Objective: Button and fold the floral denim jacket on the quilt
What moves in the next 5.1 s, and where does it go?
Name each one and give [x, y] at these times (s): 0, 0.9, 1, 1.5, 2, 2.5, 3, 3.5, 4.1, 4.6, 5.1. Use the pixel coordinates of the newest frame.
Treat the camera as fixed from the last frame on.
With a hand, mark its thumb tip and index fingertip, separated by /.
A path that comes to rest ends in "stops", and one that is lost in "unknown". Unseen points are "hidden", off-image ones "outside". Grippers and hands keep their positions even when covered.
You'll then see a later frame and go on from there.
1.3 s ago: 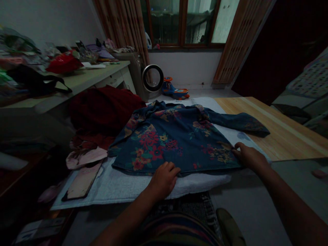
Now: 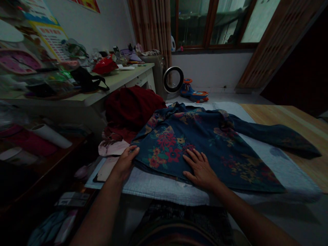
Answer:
left hand: [140, 149]/[139, 147] [135, 140]/[134, 136] [137, 140]/[136, 135] [148, 117]/[153, 111] [165, 125]/[162, 116] [163, 114]/[166, 111] [163, 111]/[164, 109] [181, 151]/[182, 141] [158, 153]/[157, 144] [186, 171]/[189, 164] [181, 187]/[187, 183]
right hand: [184, 172]/[183, 156] [184, 173]/[182, 158] [184, 173]/[182, 158] [184, 172]/[182, 157] [184, 172]/[181, 157] [184, 172]/[181, 156] [185, 173]/[182, 157] [188, 166]/[187, 153] [189, 165]/[189, 153] [196, 162]/[191, 156] [200, 151]/[198, 146]

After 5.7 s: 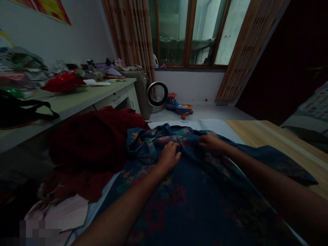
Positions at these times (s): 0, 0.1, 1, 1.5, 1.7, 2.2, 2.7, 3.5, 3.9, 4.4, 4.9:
blue floral denim jacket: [186, 172] [185, 172] [185, 174] [185, 174] [184, 174] [185, 173] [184, 172] [180, 169] [178, 172] stops
left hand: [180, 154]/[179, 148] [179, 148]/[177, 140] [181, 155]/[177, 141] unknown
right hand: [202, 144]/[199, 146] [199, 131]/[196, 132] [192, 125]/[193, 124] [187, 129]/[190, 123] [185, 132]/[188, 129] [189, 132]/[193, 132] [184, 137]/[187, 135] [178, 141]/[178, 136] [176, 142]/[175, 139] stops

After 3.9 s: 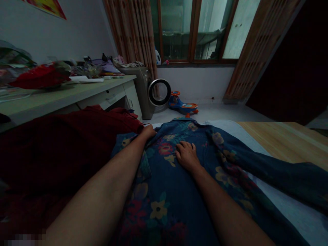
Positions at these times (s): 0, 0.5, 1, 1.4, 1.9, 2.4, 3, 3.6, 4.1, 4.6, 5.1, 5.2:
left hand: [157, 134]/[154, 131] [152, 127]/[148, 125] [152, 129]/[152, 121] [151, 126]/[153, 126] [143, 142]/[142, 137] [138, 149]/[143, 143] [171, 141]/[168, 133] [182, 154]/[181, 148] [189, 159]/[180, 147] [183, 155]/[179, 146] stops
right hand: [176, 151]/[175, 147] [177, 150]/[177, 147] [177, 150]/[177, 147] [177, 150]/[177, 147] [177, 151]/[177, 146] [177, 151]/[176, 146] [180, 150]/[181, 145] [183, 150]/[184, 143] [192, 146]/[197, 140] [192, 142]/[195, 139] [185, 133]/[186, 129] [192, 129]/[192, 127]

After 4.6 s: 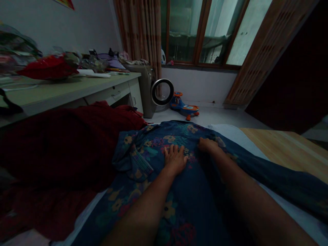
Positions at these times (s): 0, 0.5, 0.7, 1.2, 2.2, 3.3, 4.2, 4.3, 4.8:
right hand: [197, 145]/[199, 141] [189, 135]/[189, 131] [196, 131]/[196, 130] [198, 127]/[199, 126] [193, 145]/[196, 139] [186, 155]/[190, 147] stops

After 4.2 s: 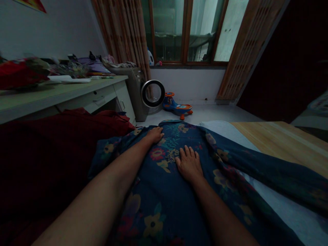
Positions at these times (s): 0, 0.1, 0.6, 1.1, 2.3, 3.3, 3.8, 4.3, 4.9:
blue floral denim jacket: [174, 195] [175, 195] [175, 196] [178, 191] [177, 197] [181, 235] [181, 243] [182, 245] outside
left hand: [163, 133]/[164, 129] [165, 134]/[163, 128] [169, 139]/[165, 135] [157, 160]/[158, 152] [167, 203]/[170, 184] outside outside outside outside
right hand: [176, 157]/[180, 149] [176, 157]/[180, 149] [176, 157]/[180, 149] [179, 157]/[180, 149] [180, 160]/[180, 158] outside outside outside outside

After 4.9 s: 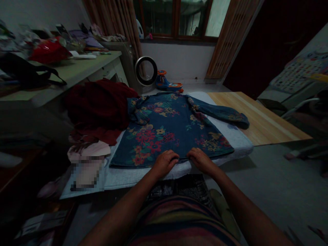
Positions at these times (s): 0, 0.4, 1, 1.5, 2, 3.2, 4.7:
left hand: [177, 161]/[179, 159] [177, 165]/[179, 160] [178, 163]/[178, 159] [179, 162]/[179, 159] [178, 162]/[179, 160] [188, 161]/[189, 159] [187, 161]/[190, 158]
right hand: [190, 156]/[187, 158] [189, 162]/[186, 160] [186, 157]/[186, 158] [186, 159]/[184, 155] [196, 158]/[190, 157] [196, 159]/[193, 158] [198, 159]/[195, 159]

